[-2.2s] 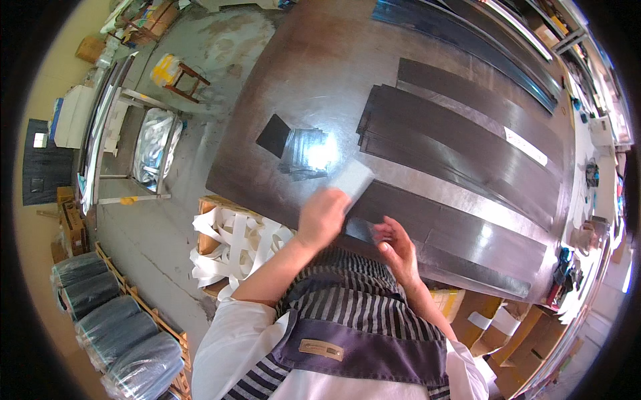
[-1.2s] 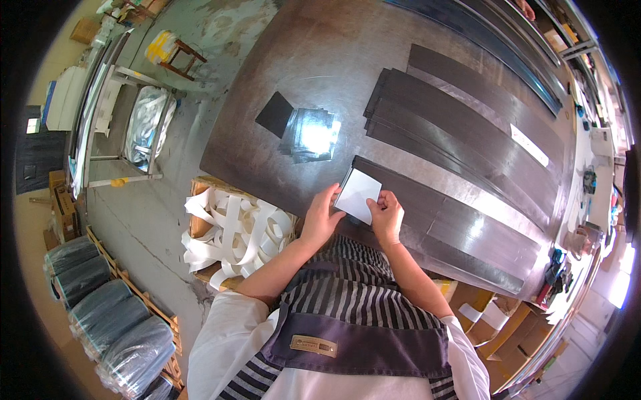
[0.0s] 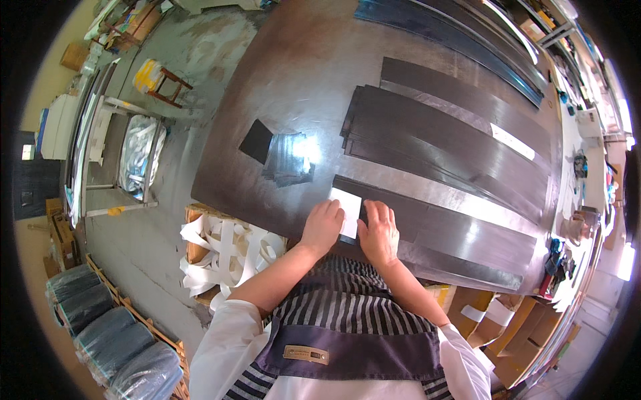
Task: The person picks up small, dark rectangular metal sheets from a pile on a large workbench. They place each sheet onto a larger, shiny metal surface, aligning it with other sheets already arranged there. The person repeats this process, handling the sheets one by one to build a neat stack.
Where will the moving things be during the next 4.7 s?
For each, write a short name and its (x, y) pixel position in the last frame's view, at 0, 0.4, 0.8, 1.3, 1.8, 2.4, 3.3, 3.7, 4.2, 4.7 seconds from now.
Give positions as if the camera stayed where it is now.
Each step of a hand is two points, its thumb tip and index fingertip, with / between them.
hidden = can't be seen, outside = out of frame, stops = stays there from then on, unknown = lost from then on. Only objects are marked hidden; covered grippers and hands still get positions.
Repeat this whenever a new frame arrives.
long dark rectangular sheet: (456, 132) (456, 132) (456, 132) (462, 142) (468, 144) (492, 147) (439, 230) (440, 225) (437, 220) (437, 220)
left hand: (341, 221)/(338, 216) (347, 168)/(349, 152) (348, 133)/(346, 117) (364, 101)/(355, 85) (374, 86)/(379, 81) (419, 106)/(420, 96) (332, 218)/(326, 199) (329, 220)/(322, 203) (285, 167)/(282, 145) (287, 152)/(283, 133)
right hand: (363, 222)/(366, 206) (414, 191)/(416, 174) (427, 185)/(427, 165) (424, 189)/(425, 167) (421, 186)/(423, 167) (477, 188)/(462, 183) (469, 271)/(474, 277) (469, 267)/(476, 275) (471, 264)/(481, 263) (416, 249)/(426, 236)

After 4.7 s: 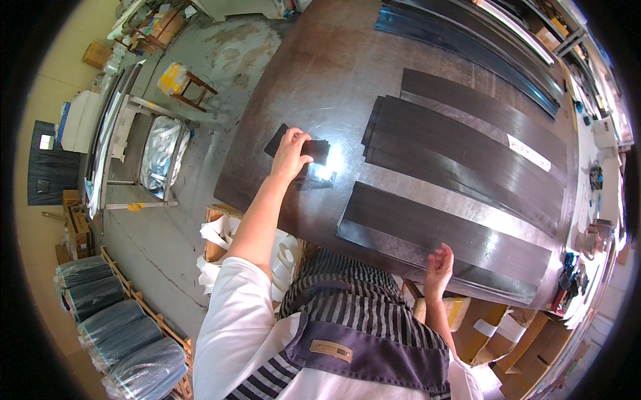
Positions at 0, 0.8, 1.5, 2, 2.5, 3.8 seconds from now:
small square sheet, dark with white backing: (312, 152) (362, 247) (360, 219) stops
left hand: (310, 158)/(307, 139) (349, 255)/(348, 234) (348, 239)/(340, 209) (347, 237)/(343, 212) (347, 239)/(342, 211) (346, 239)/(351, 221)
right hand: (431, 258)/(441, 245) (372, 249)/(376, 247) (369, 215)/(377, 209) stops

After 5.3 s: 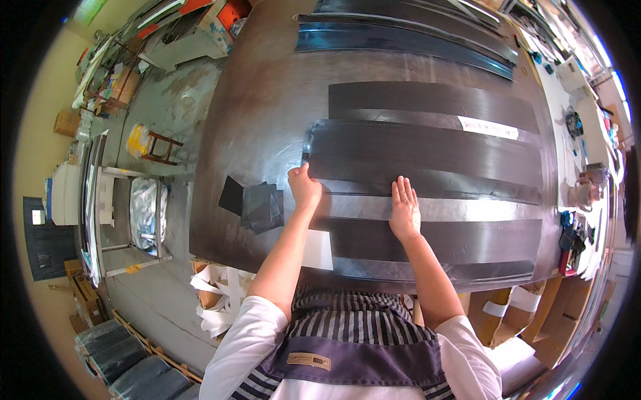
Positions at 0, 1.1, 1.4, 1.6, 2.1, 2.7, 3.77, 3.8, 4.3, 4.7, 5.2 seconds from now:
small square sheet, dark with white backing: (260, 204) (260, 204) (260, 204) (260, 204) (260, 204) (267, 203) (323, 277) (323, 280) (319, 245) stops
long dark rectangular sheet: (429, 149) (470, 223) (427, 240) (426, 237) stops
left hand: (308, 177)/(306, 161) (301, 246)/(300, 224) (310, 256)/(308, 242) (308, 258)/(304, 243) (292, 246)/(286, 231) (266, 199)/(273, 181) (309, 277)/(308, 260) (314, 280)/(311, 263) (312, 267)/(294, 241) stops
right hand: (398, 206)/(396, 182) (493, 253)/(507, 252) (470, 273)/(473, 280) (469, 269)/(474, 273) (475, 269)/(489, 272) (393, 268)/(396, 257) (332, 271)/(335, 267) (332, 271)/(337, 267) (332, 239)/(335, 226) stops

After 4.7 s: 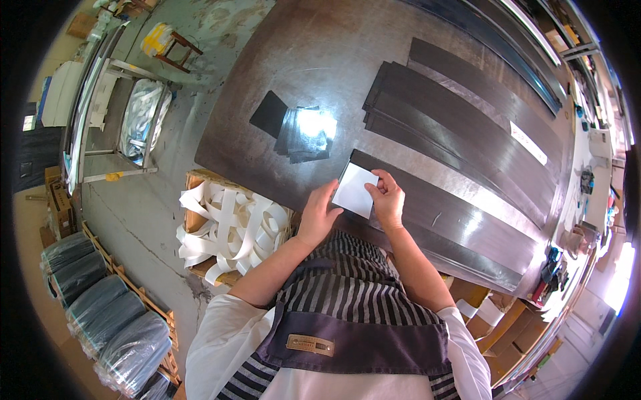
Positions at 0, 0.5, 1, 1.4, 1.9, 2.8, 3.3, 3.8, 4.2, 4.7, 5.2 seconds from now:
long dark rectangular sheet: (476, 123) (476, 123) (476, 123) (476, 123) (476, 123) (476, 123) (473, 139) (474, 140) (482, 136) (516, 148) (487, 232)
left hand: (339, 209)/(336, 180) (340, 210)/(334, 180) (339, 210)/(338, 183) (338, 211)/(343, 192) (338, 210)/(341, 192) (363, 152)/(364, 137) (370, 86)/(371, 73) (376, 80)/(368, 71) (398, 74)/(394, 68) (492, 121)/(499, 93) (348, 182)/(346, 165)
right hand: (367, 186)/(374, 174) (366, 186)/(373, 174) (366, 186)/(373, 174) (365, 185)/(372, 173) (362, 185)/(370, 173) (423, 178)/(425, 162) (443, 174)/(447, 152) (441, 176)/(447, 153) (439, 177)/(445, 153) (516, 205)/(506, 188) (488, 259)/(490, 264)

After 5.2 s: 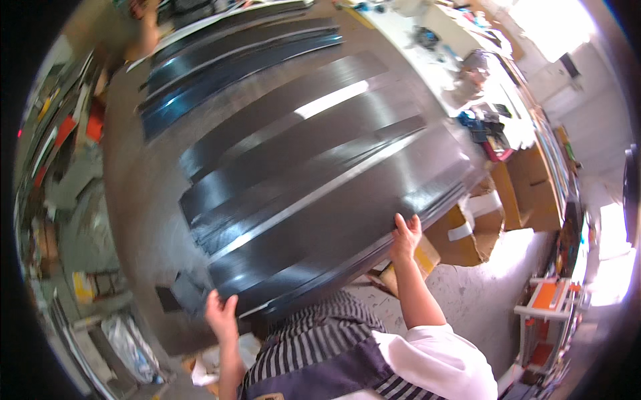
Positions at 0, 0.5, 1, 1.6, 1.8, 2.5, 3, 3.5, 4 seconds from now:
small square sheet, dark with white backing: (185, 291) (185, 291) (185, 291) (187, 285) (185, 285) (196, 311) (272, 319) (246, 292) (246, 295)
long dark rectangular sheet: (356, 215) (333, 230) (330, 224) stops
left hand: (234, 297)/(223, 288) (251, 301)/(233, 295) (217, 300)/(200, 294) (197, 284)/(186, 267) (195, 283)/(184, 269) (209, 309)/(183, 288) (272, 324)/(264, 310) (258, 312)/(227, 302) (260, 311)/(231, 301)
right hand: (399, 215)/(408, 212) (393, 227)/(408, 225) (393, 226)/(405, 222) (323, 268)/(321, 262) (321, 270)/(318, 264) (292, 292)/(288, 280) (278, 307)/(279, 300) (251, 279)/(252, 268) (252, 280)/(253, 270)

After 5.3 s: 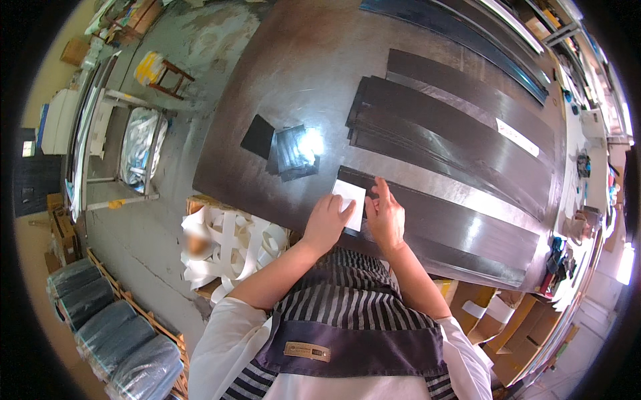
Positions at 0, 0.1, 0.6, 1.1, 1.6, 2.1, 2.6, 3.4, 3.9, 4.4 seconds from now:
small square sheet, dark with white backing: (295, 149) (295, 149) (295, 149) (295, 149) (295, 149) (295, 149) (295, 149) (289, 144) (326, 198) (353, 243)
long dark rectangular sheet: (461, 126) (461, 126) (461, 126) (473, 137) (510, 150) (456, 231) (445, 212) stops
left hand: (345, 217)/(353, 202) (348, 222)/(354, 203) (354, 131)/(349, 114) (376, 104)/(370, 96) (406, 143)/(419, 105) (327, 213)/(326, 201) (331, 214)/(330, 202) (295, 147)/(296, 123) (301, 183)/(308, 180) (345, 246)/(345, 237)
right hand: (367, 200)/(374, 183) (370, 206)/(368, 196) (431, 176)/(434, 153) (426, 177)/(426, 155) (527, 208)/(525, 204) (470, 262)/(476, 267) (471, 258)/(481, 268) (419, 240)/(424, 230) (389, 233)/(390, 217) (361, 233)/(365, 225)

